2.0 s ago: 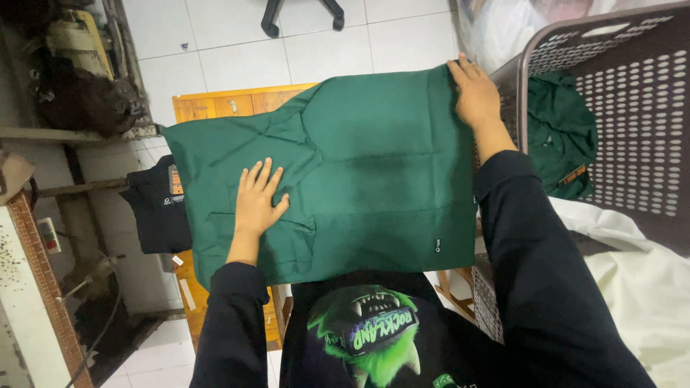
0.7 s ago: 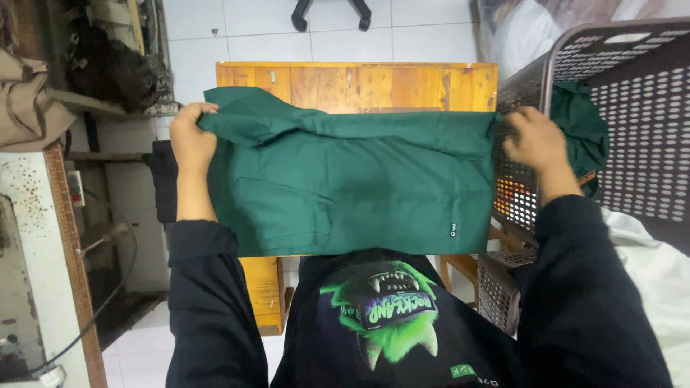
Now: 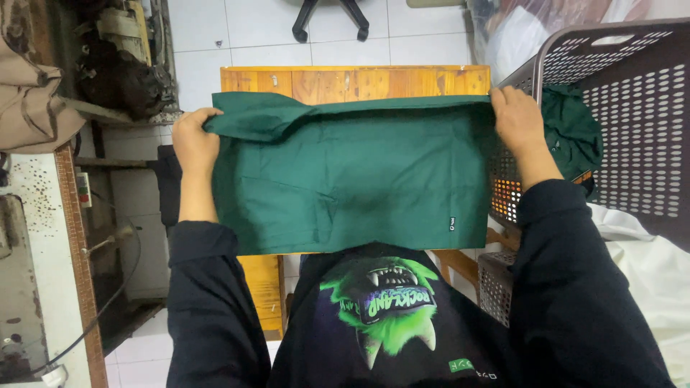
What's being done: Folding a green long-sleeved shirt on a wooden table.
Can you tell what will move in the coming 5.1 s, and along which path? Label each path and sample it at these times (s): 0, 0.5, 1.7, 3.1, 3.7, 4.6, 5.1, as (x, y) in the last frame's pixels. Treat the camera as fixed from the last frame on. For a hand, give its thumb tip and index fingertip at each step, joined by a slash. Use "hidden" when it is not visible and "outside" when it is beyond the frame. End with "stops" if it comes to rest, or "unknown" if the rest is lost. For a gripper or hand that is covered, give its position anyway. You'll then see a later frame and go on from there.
green button-up shirt: (350, 176) (346, 189) (350, 195) (365, 182) (362, 182) (358, 190) (346, 191)
left hand: (206, 124)/(221, 117) (191, 187)/(206, 185) (269, 233)/(265, 226) (301, 168)/(294, 147) (302, 166)/(294, 145) (322, 165)/(308, 146) (252, 166)/(252, 176)
right hand: (497, 104)/(496, 95) (504, 157)/(492, 147) (500, 175)/(506, 173) (523, 115)/(498, 134) (514, 125)/(505, 132) (458, 175)/(466, 152) (379, 166)/(387, 142)

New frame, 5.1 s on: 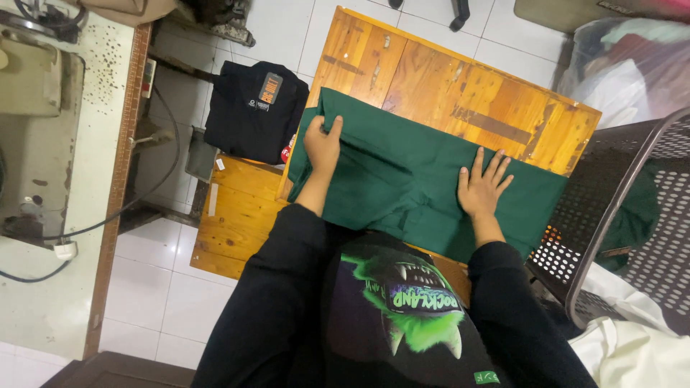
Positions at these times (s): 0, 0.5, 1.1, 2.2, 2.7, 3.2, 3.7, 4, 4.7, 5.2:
left hand: (338, 119)/(332, 128) (346, 147)/(320, 125) (339, 172)/(342, 146) (346, 166)/(349, 162) (366, 121)/(355, 103) (340, 163)/(335, 159) (324, 174)/(326, 170) (344, 178)/(337, 177) (380, 191)/(387, 164) (368, 166)/(374, 134)
right hand: (463, 170)/(482, 148) (426, 182)/(432, 165) (379, 226)/(372, 218) (419, 196)/(424, 194) (433, 158)/(448, 157) (428, 192)/(446, 175) (419, 214)/(429, 198) (423, 203)/(438, 192) (390, 203)/(397, 176) (445, 199)/(464, 179)

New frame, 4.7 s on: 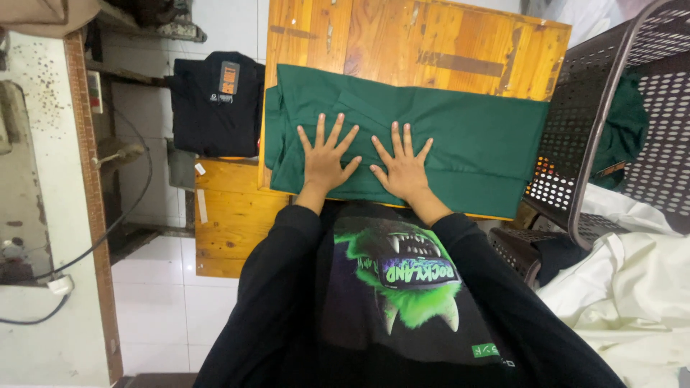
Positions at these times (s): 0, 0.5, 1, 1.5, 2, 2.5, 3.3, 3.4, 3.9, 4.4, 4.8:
green button-up shirt: (403, 145) (396, 127) (390, 122) (399, 133) (402, 134) (392, 133) (391, 132) (396, 128) (400, 128) (405, 117) (412, 117)
left hand: (358, 157)/(358, 127) (340, 133)/(338, 98) (325, 127)/(320, 92) (304, 135)/(299, 102) (386, 167)/(394, 143) (323, 157)/(325, 128) (384, 147)/(393, 121) (384, 146)/(393, 120) (392, 148)/(397, 117) (438, 126)/(441, 99) (466, 98)/(474, 82)
right hand: (372, 166)/(373, 137) (427, 150)/(442, 124) (455, 154)/(471, 131) (538, 183)/(542, 181) (516, 179)/(524, 184) (466, 180)/(477, 159) (520, 133)/(526, 126) (470, 122)/(484, 98) (526, 107)/(553, 90) (492, 95)/(503, 69) (522, 168)/(549, 167)

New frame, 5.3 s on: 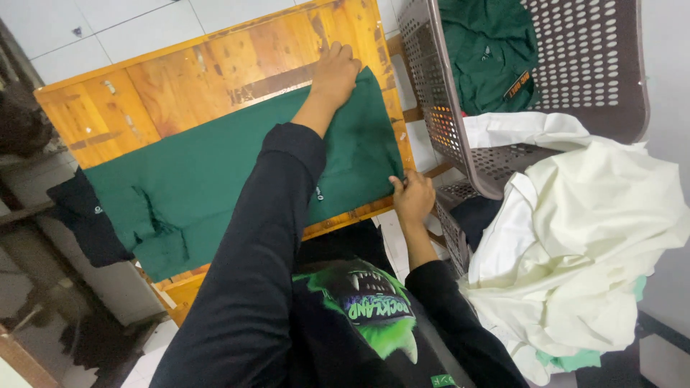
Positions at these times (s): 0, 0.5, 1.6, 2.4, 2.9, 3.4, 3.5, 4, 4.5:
green button-up shirt: (248, 172) (273, 166) (208, 189) (204, 190) (208, 184) (198, 179) (202, 181) (211, 188) (214, 190)
left hand: (349, 81)/(352, 76) (381, 73)/(389, 59) (254, 118)/(247, 114) (293, 107)/(278, 110) (304, 102)/(301, 89) (295, 114)/(288, 90) (292, 143)/(284, 116) (237, 130)/(209, 107) (231, 126)/(221, 126)
right hand: (391, 178)/(404, 175) (419, 177)/(425, 175) (282, 240)/(264, 234) (294, 219)/(299, 191) (295, 217)/(304, 186) (300, 177)/(311, 148) (298, 161)/(304, 131) (301, 139)/(302, 113) (298, 117)/(292, 91)

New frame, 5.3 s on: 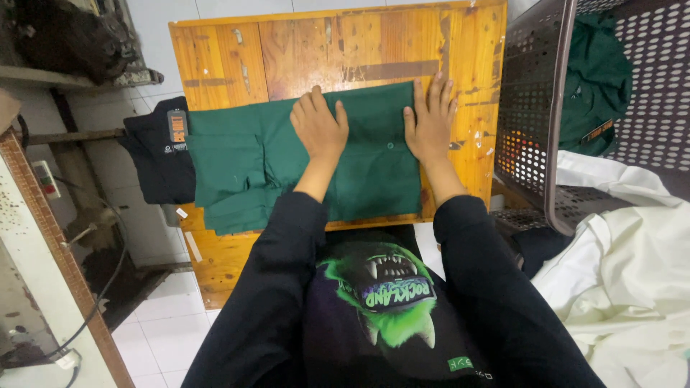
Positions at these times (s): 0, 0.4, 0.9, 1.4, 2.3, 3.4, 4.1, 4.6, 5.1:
green button-up shirt: (307, 158) (307, 153) (317, 129) (320, 134) (335, 143) (342, 146) (346, 145) (347, 143) (368, 148)
left hand: (339, 105)/(317, 88) (373, 134)/(361, 98) (385, 154)/(387, 125) (399, 154)/(401, 127) (414, 144)/(412, 123) (413, 133)/(415, 111) (444, 146)/(443, 112) (444, 117)/(431, 79) (473, 136)/(469, 98)
right hand: (407, 107)/(417, 79) (393, 111)/(400, 83) (413, 144)/(423, 117) (428, 146)/(439, 120) (477, 145)/(501, 125) (412, 211)/(415, 205) (480, 147)/(496, 126) (493, 105)/(515, 82) (515, 154)/(525, 147)

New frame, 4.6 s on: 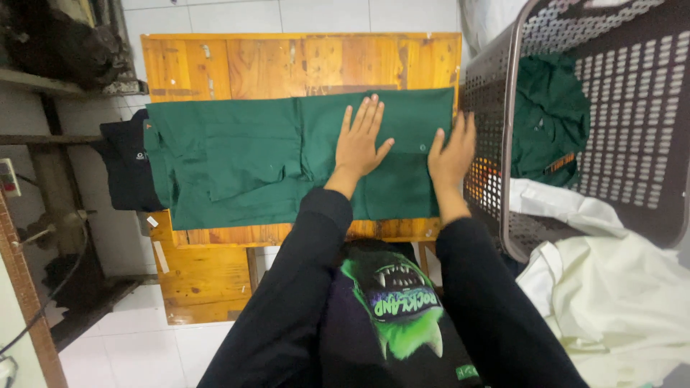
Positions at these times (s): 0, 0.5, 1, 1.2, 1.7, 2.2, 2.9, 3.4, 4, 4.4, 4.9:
green button-up shirt: (302, 160) (327, 167) (320, 172) (294, 171) (286, 158) (267, 163) (264, 172) (261, 171) (269, 163) (262, 165) (273, 162)
left hand: (394, 141)/(382, 104) (422, 160)/(418, 124) (437, 190)/(434, 158) (371, 172)/(372, 150) (254, 143)/(267, 135) (227, 176)/(214, 161) (217, 203)/(200, 183) (223, 155)/(205, 126) (237, 143)/(219, 111) (214, 138)/(201, 109) (220, 191)/(220, 168)
right hand: (441, 132)/(461, 112) (469, 181)/(478, 174) (416, 192)/(425, 177) (362, 213)/(363, 179) (283, 238)/(275, 218) (296, 212)/(299, 192) (307, 204)/(323, 178) (293, 150)/(314, 120) (307, 131)/(335, 102) (303, 156)/(319, 126) (310, 191)/(320, 162)

